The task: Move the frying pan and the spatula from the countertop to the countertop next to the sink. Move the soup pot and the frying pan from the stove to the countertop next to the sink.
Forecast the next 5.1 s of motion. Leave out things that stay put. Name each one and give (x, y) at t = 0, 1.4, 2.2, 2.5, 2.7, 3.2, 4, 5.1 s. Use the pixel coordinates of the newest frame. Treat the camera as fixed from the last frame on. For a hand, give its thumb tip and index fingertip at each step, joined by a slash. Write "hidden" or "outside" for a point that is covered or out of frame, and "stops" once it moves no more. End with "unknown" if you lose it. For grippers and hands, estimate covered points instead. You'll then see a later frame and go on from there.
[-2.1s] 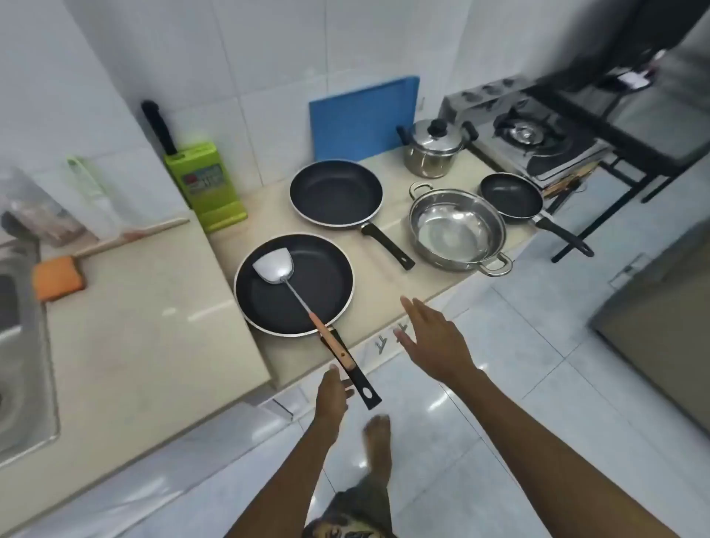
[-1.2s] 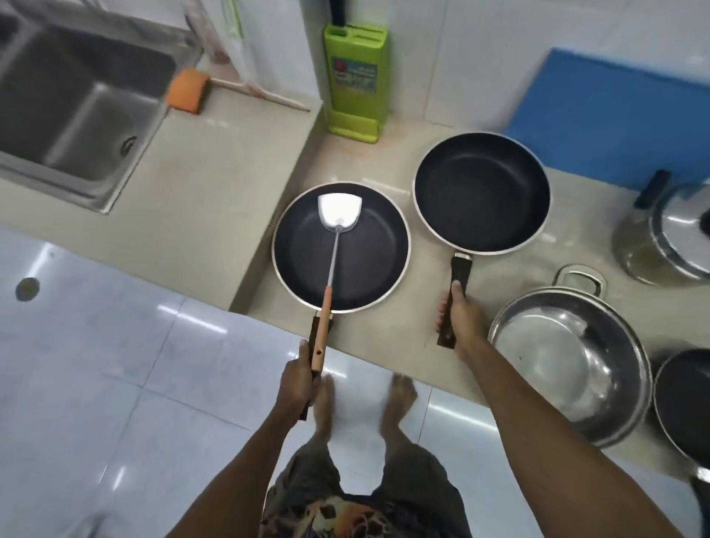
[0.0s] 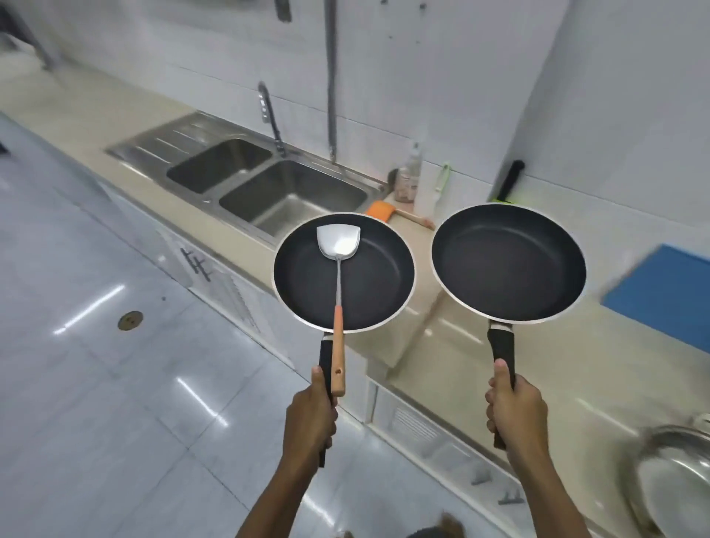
large black frying pan: (344, 273) outside outside (28, 70) (47, 70) (55, 68) (74, 64) (59, 55)
metal spatula with wooden handle: (338, 305) outside (6, 102) (40, 93) (58, 90) (66, 87) (83, 82) (70, 72)
large black frying pan: (508, 263) (114, 116) (80, 78) (90, 76) (85, 78) (79, 77) (90, 68) (73, 59)
left hand: (315, 367)/(333, 410) outside/(19, 214) outside/(2, 138) (24, 111)/(23, 123) (38, 106)/(34, 116) (45, 101)/(38, 109) (64, 94)/(54, 100) (42, 91)/(33, 101)
right hand: (500, 364)/(486, 390) (122, 158)/(124, 178) (77, 112)/(70, 122) (81, 109)/(75, 119) (72, 111)/(66, 120) (65, 111)/(58, 119) (83, 103)/(76, 110) (70, 106)/(66, 112)

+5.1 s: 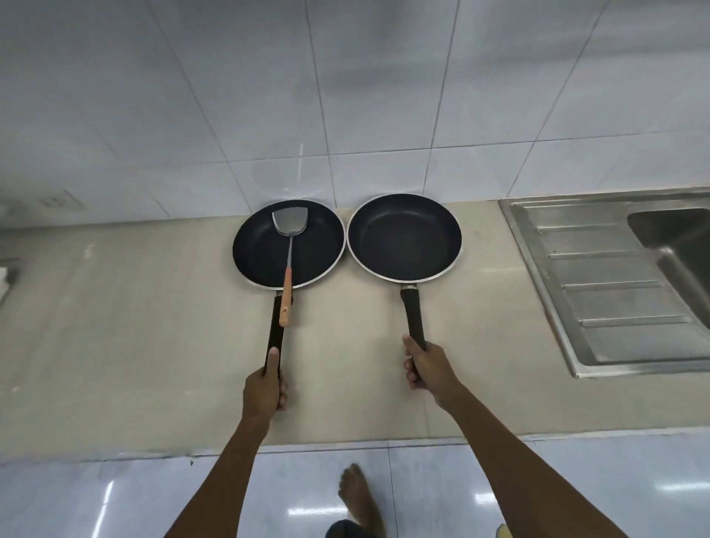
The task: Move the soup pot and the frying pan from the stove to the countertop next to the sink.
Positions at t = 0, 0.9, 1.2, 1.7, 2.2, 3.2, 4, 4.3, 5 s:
large black frying pan: (404, 238) (437, 237) stops
left hand: (275, 348)/(282, 385) outside outside outside outside outside outside outside outside
right hand: (403, 338)/(406, 356) outside outside outside outside outside outside outside outside

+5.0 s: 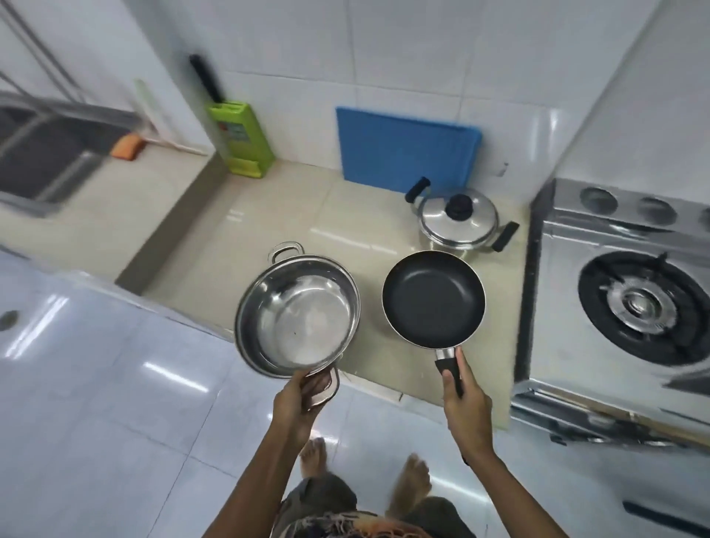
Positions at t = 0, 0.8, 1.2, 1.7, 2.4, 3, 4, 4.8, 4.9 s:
open two-handled steel pot: (297, 316) outside outside outside outside outside outside outside outside
small black frying pan: (434, 300) (113, 228) (3, 223) outside outside outside (23, 122) (34, 120) (33, 119)
left hand: (314, 370)/(321, 369) outside outside outside outside outside outside stops
right hand: (445, 371)/(459, 347) (90, 294)/(94, 267) outside outside outside outside outside stops

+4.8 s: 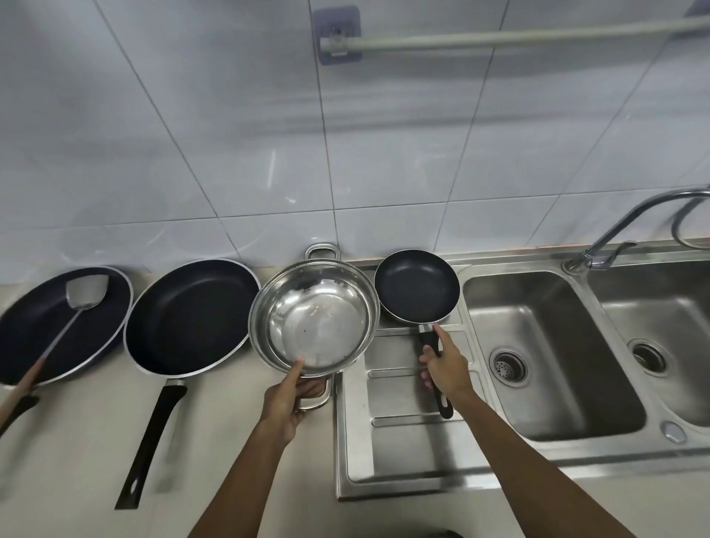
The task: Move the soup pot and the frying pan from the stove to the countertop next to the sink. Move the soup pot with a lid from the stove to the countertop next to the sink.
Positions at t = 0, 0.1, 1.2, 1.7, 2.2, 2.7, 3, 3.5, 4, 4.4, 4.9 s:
left hand: (307, 358)/(315, 374) (306, 359)/(316, 375) outside/(553, 537) outside outside outside outside outside outside outside outside
right hand: (427, 348)/(433, 325) (430, 354)/(436, 330) outside/(614, 535) outside outside outside outside outside outside outside outside

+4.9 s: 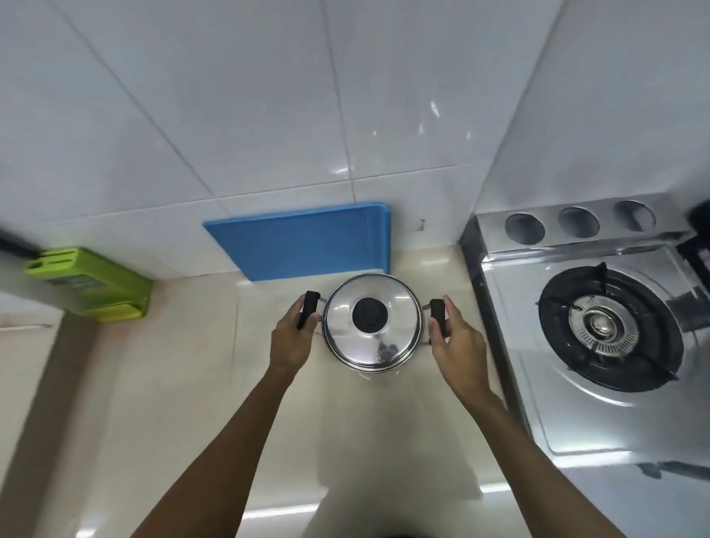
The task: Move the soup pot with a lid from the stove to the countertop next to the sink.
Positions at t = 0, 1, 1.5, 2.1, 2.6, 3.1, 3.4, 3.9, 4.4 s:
steel pot with lid: (372, 322) outside outside outside outside outside outside outside outside
left hand: (318, 317)/(310, 299) outside outside outside outside outside outside outside outside
right hand: (433, 322)/(447, 299) outside outside outside outside outside outside outside outside

